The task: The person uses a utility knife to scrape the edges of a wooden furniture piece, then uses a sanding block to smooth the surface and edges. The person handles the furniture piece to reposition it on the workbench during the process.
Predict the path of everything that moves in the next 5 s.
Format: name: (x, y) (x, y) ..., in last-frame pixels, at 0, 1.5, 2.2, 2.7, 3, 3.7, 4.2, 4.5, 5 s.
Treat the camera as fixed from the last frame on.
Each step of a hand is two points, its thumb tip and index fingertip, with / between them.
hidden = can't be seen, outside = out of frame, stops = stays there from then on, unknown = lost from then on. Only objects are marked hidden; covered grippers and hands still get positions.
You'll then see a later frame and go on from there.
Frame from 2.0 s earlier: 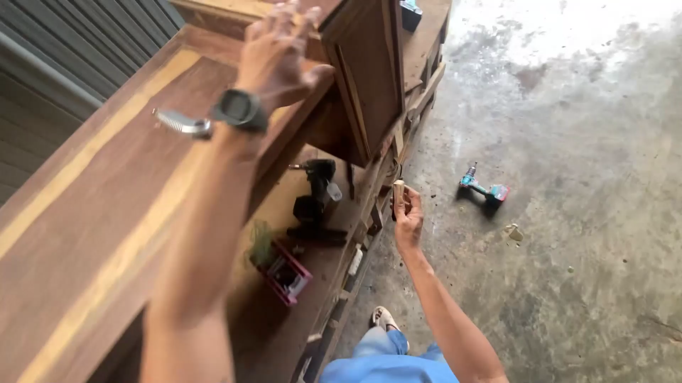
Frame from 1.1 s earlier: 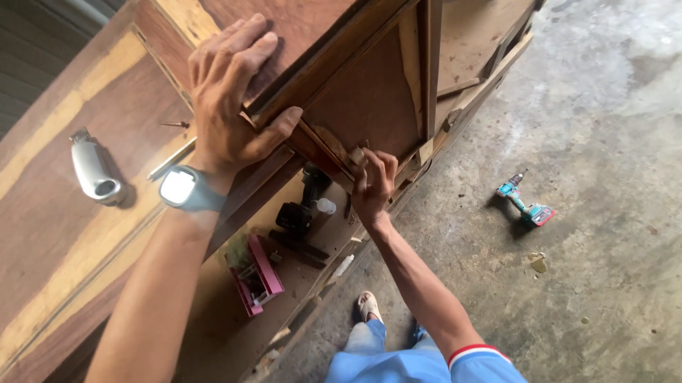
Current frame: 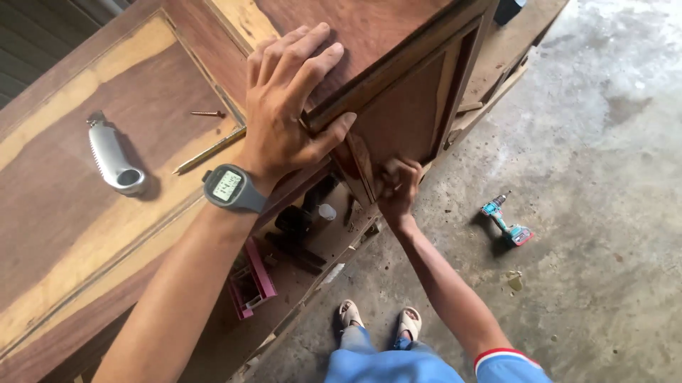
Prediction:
wooden sanding block with sandpaper: (388, 177) (369, 140) (432, 135) (458, 143) (341, 218) (171, 18) (151, 17) outside outside
left hand: (353, 113)/(340, 50) (352, 119)/(338, 58) (348, 117)/(332, 52) (363, 129)/(339, 57) (167, 72)/(153, 54) (40, 92)/(44, 81) (42, 87)/(55, 88) (6, 89)/(24, 106) outside/(15, 99)
right hand: (386, 172)/(392, 170) (368, 147)/(372, 137) (429, 114)/(423, 131) (467, 115)/(472, 112) (415, 133)/(428, 128) (244, 20)/(239, 11) (224, 13)/(231, 1) outside outside

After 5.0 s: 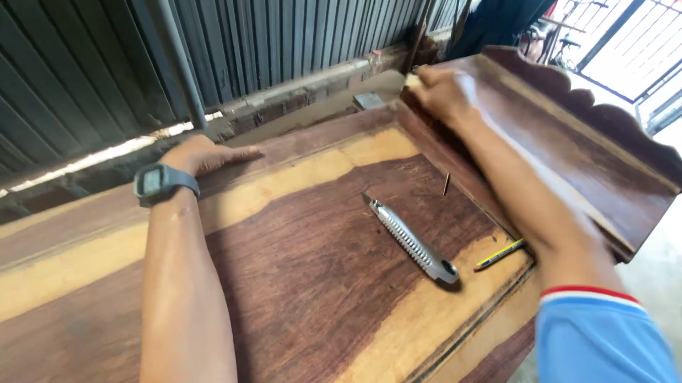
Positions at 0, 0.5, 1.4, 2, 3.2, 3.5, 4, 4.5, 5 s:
wooden sanding block with sandpaper: (417, 84) (423, 92) (617, 208) (586, 249) (279, 269) stops
silver utility knife: (412, 240) (412, 240) (412, 240) (412, 240) (518, 103) (497, 84) (497, 27) (473, 22) (450, 17)
left hand: (264, 152)/(223, 157) (264, 156)/(222, 164) (486, 145)/(471, 140) (338, 179)/(310, 193) (493, 111)/(482, 106) (459, 70)/(478, 60) (352, 100)/(359, 106) (362, 108)/(363, 109) (356, 113)/(364, 115)
right hand: (414, 84)/(419, 90) (415, 92)/(429, 103) (572, 215)/(596, 143) (582, 273)/(549, 214) (514, 124)/(515, 113) (490, 107)/(488, 75) (472, 54)/(446, 44) (425, 49)/(427, 59) (426, 73)/(449, 69)

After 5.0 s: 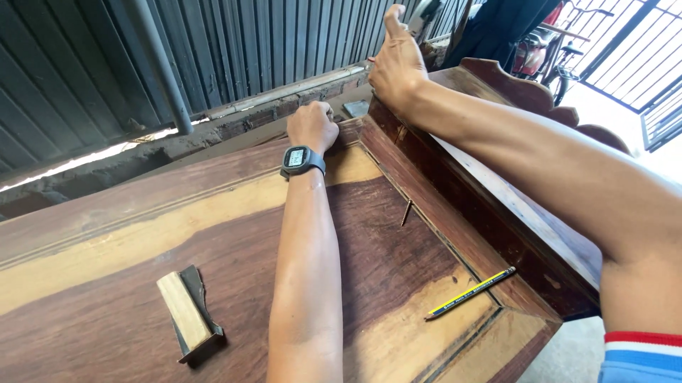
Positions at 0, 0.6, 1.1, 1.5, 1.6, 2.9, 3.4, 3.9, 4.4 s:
silver utility knife: (416, 23) (461, 47) (504, 61) (585, 72) (598, 73) (470, 24) (468, 22) (460, 17) (477, 28)
left hand: (321, 124)/(330, 126) (345, 102)/(361, 96) (465, 75)/(472, 52) (504, 68)/(486, 68) (518, 71)/(498, 71) (503, 30)/(477, 28) (494, 43)/(482, 27) (489, 60)/(464, 41) (489, 59)/(479, 55)
right hand: (391, 84)/(416, 80) (431, 128)/(440, 108) (492, 74)/(501, 64) (605, 95)/(606, 74) (622, 89)/(640, 78) outside/(611, 158) outside/(674, 216) (670, 244)/(674, 220) (668, 239)/(657, 224)

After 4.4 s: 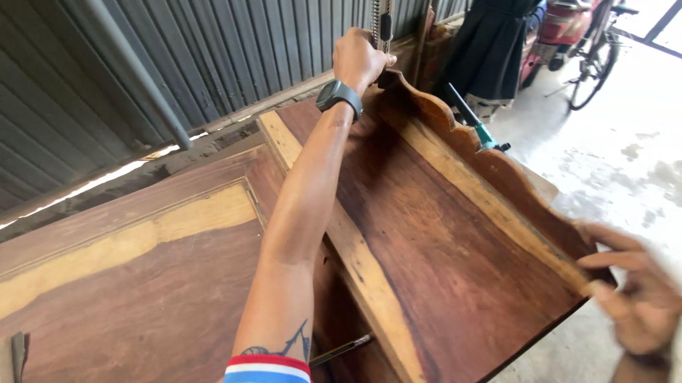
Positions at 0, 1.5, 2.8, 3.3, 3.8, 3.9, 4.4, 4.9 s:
silver utility knife: (382, 23) (418, 42) (412, 38) (390, 40) (408, 22) (412, 18) (367, 8) outside
left hand: (396, 59)/(384, 56) (428, 78)/(416, 67) (404, 53)/(400, 51) (367, 49)/(369, 56) (328, 82)/(322, 95) (333, 88)/(325, 102) (314, 92)/(298, 106) (310, 91)/(303, 113)
right hand: (595, 283)/(587, 261) (571, 256)/(562, 215) unknown

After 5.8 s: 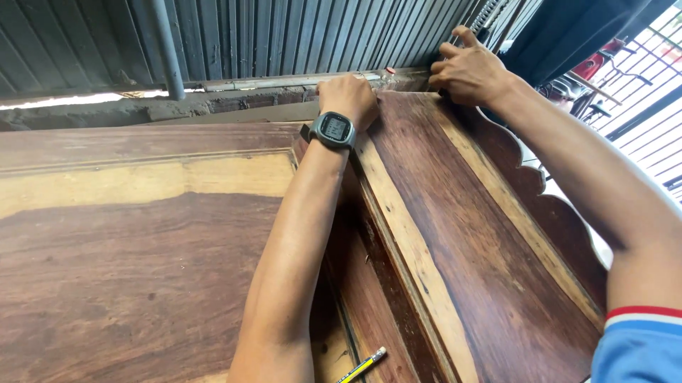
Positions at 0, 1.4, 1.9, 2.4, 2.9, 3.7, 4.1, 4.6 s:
silver utility knife: (480, 26) (510, 51) (507, 37) (496, 31) (488, 23) (493, 24) (487, 40) (518, 63)
right hand: (451, 84)/(439, 87) (475, 103)/(465, 108) (469, 86)/(471, 93) (454, 83)/(454, 86) (446, 69)/(448, 76) (452, 81)/(447, 80) (443, 92)/(453, 96) (465, 119)/(474, 125)

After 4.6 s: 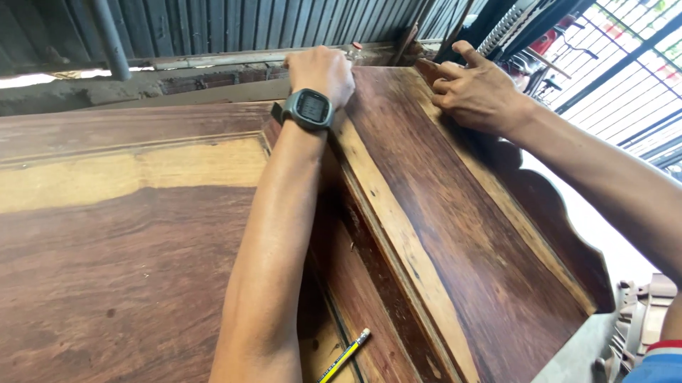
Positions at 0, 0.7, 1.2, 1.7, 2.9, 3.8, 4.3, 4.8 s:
silver utility knife: (500, 35) (529, 50) (516, 21) (518, 9) (500, 76) (498, 69) (524, 83) (516, 76)
left hand: (347, 64)/(338, 75) (340, 68)/(332, 78) (336, 67)/(332, 76) (341, 56)/(330, 74) (345, 58)/(332, 71) (354, 57)/(333, 69) (335, 57)/(308, 58) (454, 42)/(446, 44)
right hand: (446, 95)/(455, 101) (468, 111)/(469, 115) (466, 87)/(461, 88) (461, 52)/(465, 69) (467, 65)/(471, 63) (451, 57)/(460, 61) (472, 87)/(478, 92) (465, 73)/(472, 79)

